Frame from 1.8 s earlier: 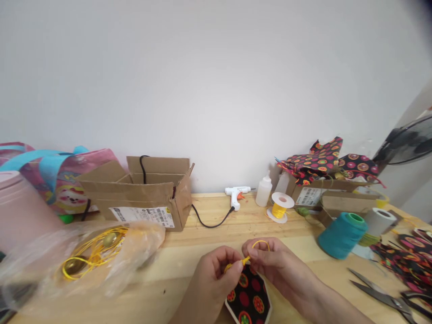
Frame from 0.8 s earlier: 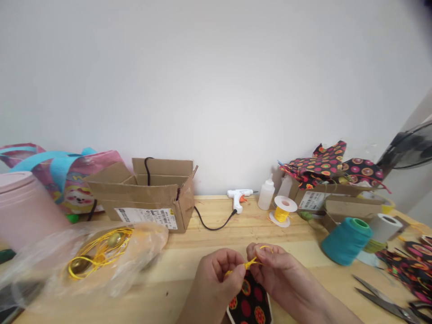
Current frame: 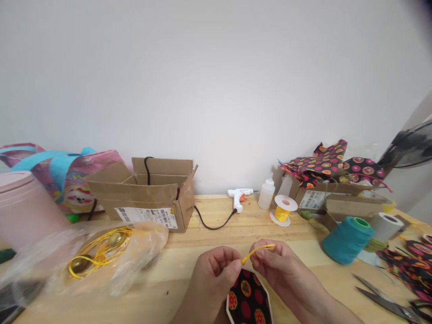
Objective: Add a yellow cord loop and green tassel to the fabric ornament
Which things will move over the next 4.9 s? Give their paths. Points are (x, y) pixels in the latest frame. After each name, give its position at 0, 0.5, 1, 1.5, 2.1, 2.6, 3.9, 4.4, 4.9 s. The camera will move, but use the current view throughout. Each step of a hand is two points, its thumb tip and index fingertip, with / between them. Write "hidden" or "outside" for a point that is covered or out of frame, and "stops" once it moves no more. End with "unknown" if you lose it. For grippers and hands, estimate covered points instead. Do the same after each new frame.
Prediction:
right hand: (255, 251)/(257, 259) (268, 242)/(269, 234) (249, 265)/(243, 265) (246, 264)/(247, 272) (253, 263)/(252, 270) (250, 264)/(245, 271) (250, 261)/(245, 267) (254, 260)/(249, 273) (249, 245)/(250, 261)

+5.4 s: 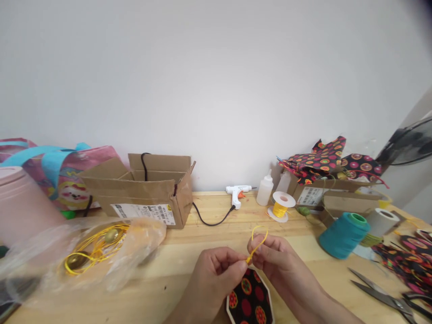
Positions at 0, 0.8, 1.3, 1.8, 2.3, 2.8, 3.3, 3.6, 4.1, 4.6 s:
knotted yellow cord loop: (249, 258) (248, 258) (247, 259) (246, 255) (248, 257) (245, 255) (246, 256) (246, 256) (242, 252) (242, 251)
left hand: (252, 260)/(251, 273) (244, 258)/(238, 273) (244, 262)/(237, 275) (243, 257)/(241, 271) (246, 259)/(242, 270) (241, 258)/(244, 262) (242, 257)/(243, 267) (243, 258)/(242, 267) (240, 254)/(244, 262) (243, 255)/(244, 262)
right hand: (253, 248)/(255, 256) (261, 244)/(261, 250) (257, 245)/(257, 250) (252, 241)/(251, 247) (261, 241)/(261, 249) (258, 241)/(258, 248) (257, 243)/(261, 247) (259, 243)/(261, 245) (254, 238)/(256, 240) (255, 237)/(256, 242)

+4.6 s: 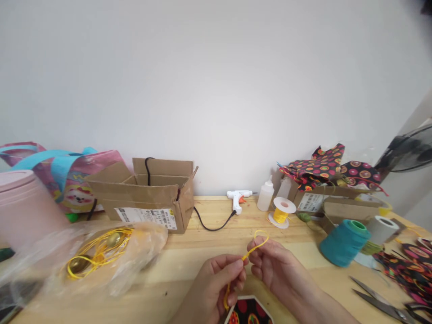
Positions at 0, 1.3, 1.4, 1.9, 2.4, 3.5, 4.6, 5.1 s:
octagonal black patterned fabric ornament: (248, 313) (245, 316) (245, 316) (249, 319) (250, 320) (255, 319) (249, 322) (238, 321)
knotted yellow cord loop: (244, 257) (241, 256) (241, 256) (244, 257) (243, 259) (253, 257) (254, 262) (250, 261)
left hand: (245, 261)/(246, 268) (238, 264)/(245, 265) (238, 264)/(246, 266) (247, 265)/(254, 261) (245, 261)/(252, 266) (248, 260)/(257, 270) (254, 272)/(260, 269) (248, 261)/(251, 282)
right hand: (257, 243)/(258, 248) (248, 262)/(240, 268) (247, 262)/(241, 268) (252, 264)/(248, 274) (251, 265)/(245, 275) (255, 238)/(258, 255) (255, 236)/(267, 253) (250, 249)/(248, 263)

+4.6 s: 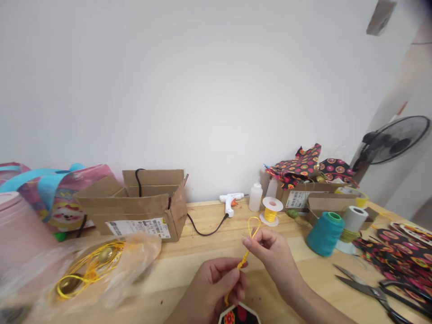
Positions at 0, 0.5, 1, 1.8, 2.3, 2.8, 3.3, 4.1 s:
octagonal black patterned fabric ornament: (239, 316) (229, 316) (233, 310) (246, 309) (229, 289) (254, 267) (257, 279) (257, 266)
knotted yellow cord loop: (243, 260) (238, 259) (241, 259) (247, 255) (202, 242) (238, 225) (239, 229) (239, 234)
left hand: (243, 269)/(249, 267) (237, 260)/(241, 279) (243, 269)/(242, 260) (241, 277)/(240, 261) (204, 238)/(207, 228) (197, 235)/(201, 232) (251, 270)/(250, 247) (238, 259)/(232, 231)
right hand: (243, 236)/(255, 251) (238, 248)/(237, 262) (240, 241)/(254, 261) (250, 231)/(261, 251) (230, 266)/(224, 265) (254, 244)/(250, 245) (250, 248)/(248, 250) (271, 234)/(264, 238)

